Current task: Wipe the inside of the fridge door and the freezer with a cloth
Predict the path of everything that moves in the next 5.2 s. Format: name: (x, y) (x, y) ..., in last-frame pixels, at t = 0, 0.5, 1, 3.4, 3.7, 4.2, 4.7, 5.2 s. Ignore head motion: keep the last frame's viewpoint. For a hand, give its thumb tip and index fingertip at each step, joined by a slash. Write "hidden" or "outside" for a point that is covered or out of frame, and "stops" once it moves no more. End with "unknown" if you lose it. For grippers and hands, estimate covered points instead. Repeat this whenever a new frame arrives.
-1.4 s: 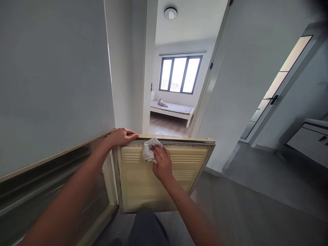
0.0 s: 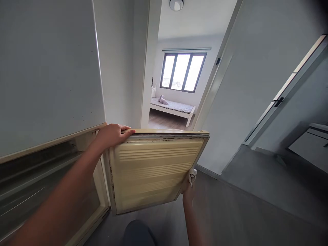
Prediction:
white cleaning cloth: hidden hidden (199, 163) (121, 163) (121, 154) (197, 149) (151, 153) (133, 163)
cream ribbed freezer door: (154, 171) (156, 169) (157, 172) hidden (151, 177) (151, 177) (152, 174) (152, 174)

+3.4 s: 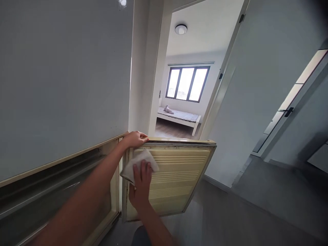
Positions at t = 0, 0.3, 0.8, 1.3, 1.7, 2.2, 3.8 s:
white cleaning cloth: (138, 165) (137, 159) (204, 157) (163, 158) (146, 167) (201, 165) (183, 172)
right hand: (134, 182)/(137, 166) (134, 173)/(132, 159) (195, 160)/(208, 157) (152, 166)/(159, 155) (144, 180)/(141, 168) (190, 166)/(201, 164) (175, 175)/(185, 172)

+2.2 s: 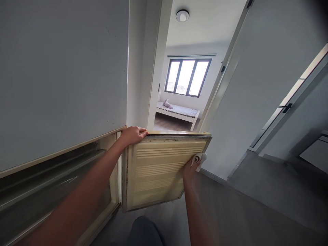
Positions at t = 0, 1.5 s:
white cleaning cloth: (199, 160) (181, 167)
right hand: (189, 161)/(199, 159) (173, 169)/(183, 167)

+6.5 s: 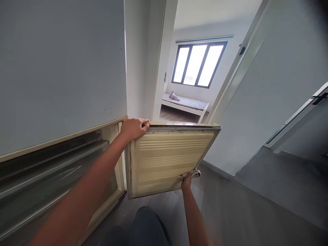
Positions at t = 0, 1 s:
white cleaning cloth: (192, 174) (154, 185)
right hand: (190, 171)/(187, 169) (155, 177)/(150, 174)

